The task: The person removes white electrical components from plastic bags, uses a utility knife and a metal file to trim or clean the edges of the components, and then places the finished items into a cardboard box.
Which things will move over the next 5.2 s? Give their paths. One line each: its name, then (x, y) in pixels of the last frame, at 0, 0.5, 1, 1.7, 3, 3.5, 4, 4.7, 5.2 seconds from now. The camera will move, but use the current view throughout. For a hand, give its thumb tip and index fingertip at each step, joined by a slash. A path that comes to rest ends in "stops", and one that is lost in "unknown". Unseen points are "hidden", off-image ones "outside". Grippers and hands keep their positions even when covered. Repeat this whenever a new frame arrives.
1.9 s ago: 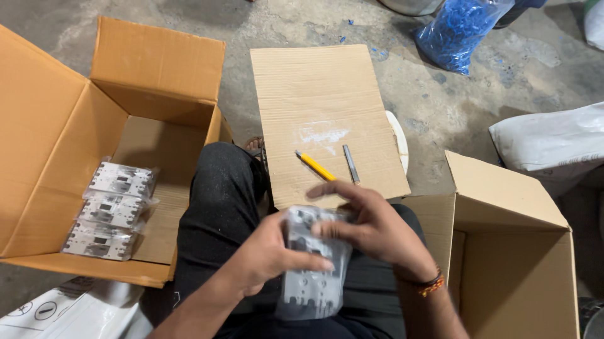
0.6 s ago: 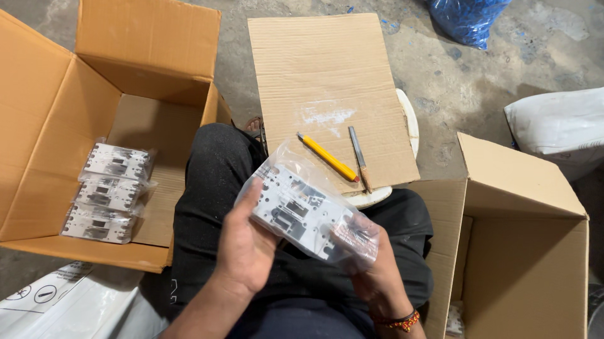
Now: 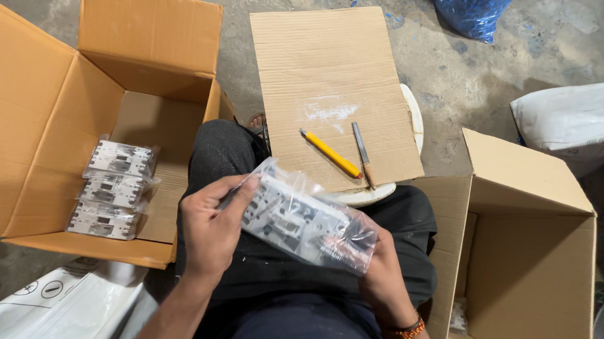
white electrical component: (294, 221) (313, 219) (315, 228) (315, 230) (334, 160) (350, 165) (364, 143) (366, 139) (361, 140)
clear plastic bag: (307, 217) (266, 194) (222, 194) (226, 198) (343, 134) (371, 131) stops
metal file with wooden handle: (363, 154) (363, 154) (363, 154) (363, 154) (389, 140) (375, 190) (373, 166) (369, 155) (365, 154)
left hand: (253, 183)/(260, 178) (217, 169)/(228, 169) (164, 165)/(167, 164) (181, 163)/(181, 166) (348, 162)/(329, 141) (381, 160)/(352, 140) (385, 160)/(352, 140) (378, 156)/(350, 143) (374, 155)/(347, 141)
right hand: (330, 241)/(330, 211) (351, 230)/(341, 211) (355, 235)/(344, 216) (354, 236)/(339, 218) (384, 154)/(388, 156) (367, 218)/(368, 239) (358, 186)/(359, 208) (352, 179)/(355, 201) (353, 182)/(353, 205)

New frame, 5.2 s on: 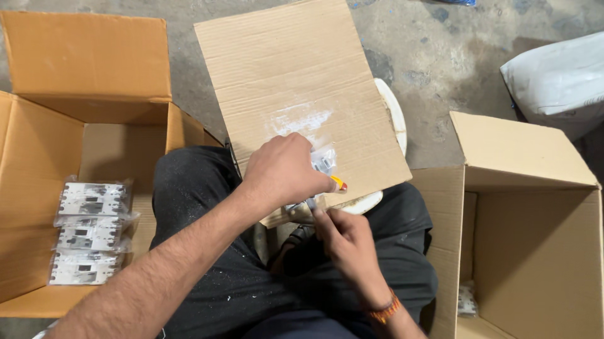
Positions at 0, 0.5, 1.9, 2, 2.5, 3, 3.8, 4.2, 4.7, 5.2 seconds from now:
white electrical component: (317, 171) (306, 201) (300, 206) (305, 204) (313, 232) (343, 245) (361, 206) (318, 216) (324, 190) (315, 208)
clear plastic bag: (325, 157) (329, 159) (326, 162) (326, 164) (272, 210) (278, 291) (272, 293) (188, 270) (322, 175) (328, 182)
metal file with wooden handle: (312, 204) (313, 204) (315, 218) (317, 240) (361, 238) (415, 191) (439, 158) (392, 137) (362, 141) (362, 233)
left hand: (333, 189)/(303, 174) (335, 194)/(303, 175) (331, 198)/(302, 179) (335, 200)/(302, 178) (311, 216)/(314, 214) (323, 303)/(276, 280) (249, 313)/(230, 333) (168, 250)/(154, 259) (342, 197)/(317, 163) (323, 208)/(309, 190)
right hand: (318, 214)/(322, 239) (317, 211)/(323, 237) (322, 229)/(327, 250) (328, 254)/(338, 277) (369, 233)/(345, 229) (410, 200)/(375, 185) (430, 170)/(401, 159) (376, 164)/(358, 172) (358, 160)/(335, 161) (365, 247)/(363, 273)

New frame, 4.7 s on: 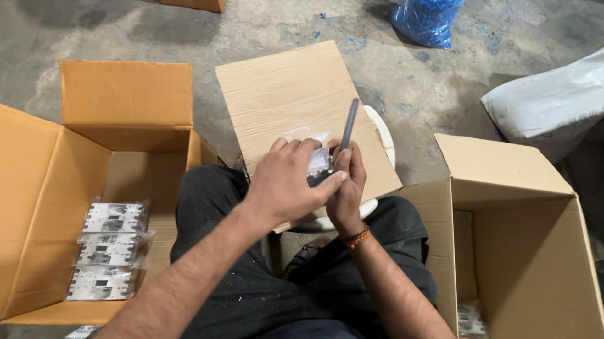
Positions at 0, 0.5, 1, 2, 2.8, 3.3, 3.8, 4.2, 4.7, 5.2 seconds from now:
white electrical component: (321, 174) (314, 194) (316, 191) (320, 178) (319, 176) (320, 176) (307, 198) (272, 234) (271, 256) (243, 253)
clear plastic bag: (318, 160) (325, 172) (325, 164) (325, 168) (324, 166) (325, 167) (317, 170) (237, 263) (224, 284) (227, 310)
metal file with wooden handle: (348, 130) (355, 216) (323, 221) (314, 209) (315, 206) (328, 220) (340, 233) (352, 173) (329, 179) (329, 179)
left hand: (335, 176)/(314, 152) (321, 193)/(309, 180) (325, 184)/(309, 170) (315, 185)/(303, 177) (314, 186)/(303, 177) (314, 186)/(303, 178) (317, 193)/(298, 180) (276, 226)/(276, 220) (263, 248)/(260, 235) (255, 272)/(256, 252)
right hand: (347, 148)/(329, 152) (360, 233)/(360, 256) (332, 237)/(343, 258) (318, 215)/(322, 236) (318, 210)/(320, 232) (315, 205)/(316, 227) (347, 252)/(350, 274) (356, 191)/(359, 185) (312, 262)/(302, 240) (283, 294)/(275, 267)

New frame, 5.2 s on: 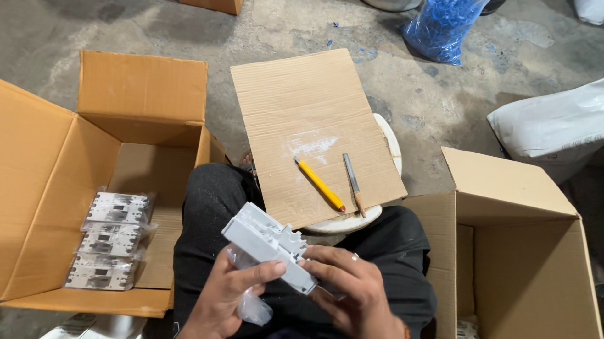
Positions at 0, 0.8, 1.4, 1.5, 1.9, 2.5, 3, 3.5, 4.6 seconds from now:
white electrical component: (271, 249) (234, 261) (247, 275) (247, 276) (253, 278) (257, 280) (260, 284) (253, 276) (266, 313)
clear plastic bag: (251, 303) (215, 328) (223, 334) (223, 335) (232, 336) outside outside (231, 337) outside
yellow utility knife: (320, 185) (327, 209) (286, 273) (286, 273) (290, 273) (298, 280) (292, 281) (331, 292) (286, 298)
left hand: (281, 268)/(279, 249) (248, 306)/(242, 235) (256, 319)/(231, 240) (258, 321)/(229, 244) (266, 316)/(255, 238) (267, 323)/(273, 243) (269, 322)/(255, 243) (262, 324)/(268, 234) (263, 275)/(288, 294)
right hand: (311, 290)/(306, 263) (335, 228)/(329, 224) (303, 286)/(295, 266) (300, 286)/(296, 266) (304, 283)/(302, 268) (311, 292)/(310, 274) (312, 296)/(308, 276) (347, 304)/(343, 286) (318, 312)/(298, 293)

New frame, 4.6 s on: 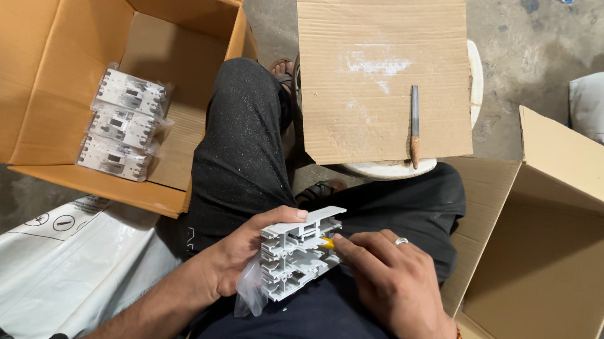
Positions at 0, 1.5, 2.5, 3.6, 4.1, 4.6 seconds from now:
white electrical component: (298, 252) (304, 208) (374, 222) (332, 225) (295, 207) (296, 208)
clear plastic bag: (250, 290) (250, 256) (283, 192) (291, 214) (258, 172) (224, 159)
yellow utility knife: (327, 243) (394, 150) (381, 118) stops
left hand: (301, 211)/(325, 237) (280, 207)/(313, 206) (261, 170)/(280, 159) (257, 154)/(270, 177) (239, 128)/(174, 87) (252, 199)/(252, 168)
right hand: (354, 263)/(338, 240) (395, 173)/(403, 141) (395, 247)/(409, 204) (366, 241)/(364, 219) (318, 221)/(312, 198) (304, 224)/(316, 171)

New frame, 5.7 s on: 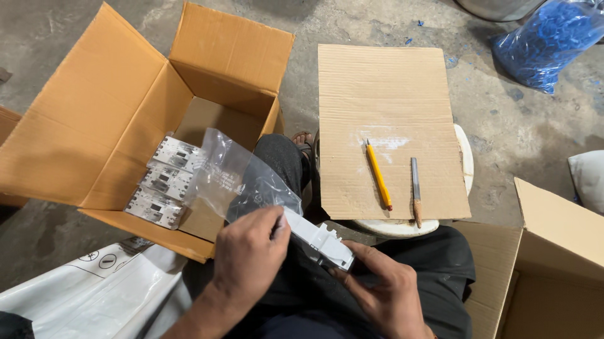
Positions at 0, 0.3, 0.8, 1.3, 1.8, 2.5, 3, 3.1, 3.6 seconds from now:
white electrical component: (314, 238) (335, 230) (326, 226) (348, 249) (358, 258) (362, 261) (361, 265) (355, 266) (349, 269)
clear plastic bag: (241, 184) (247, 212) (281, 195) (310, 214) (361, 249) (377, 259) (360, 255) (356, 263) (347, 268)
left hand: (285, 219)/(279, 209) (296, 223)/(291, 215) (332, 238)/(326, 225) (346, 239)/(349, 241) (336, 242)/(335, 237) (351, 258)/(349, 253) (371, 304)/(371, 241) (362, 302)/(359, 245) (334, 292)/(338, 251)
right hand: (340, 272)/(348, 243) (362, 251)/(363, 236) (351, 266)/(358, 240) (384, 258)/(377, 239) (393, 266)/(393, 217) (403, 308)/(413, 223) (372, 236)/(351, 244) (369, 238)/(355, 239) (381, 282)/(385, 258)

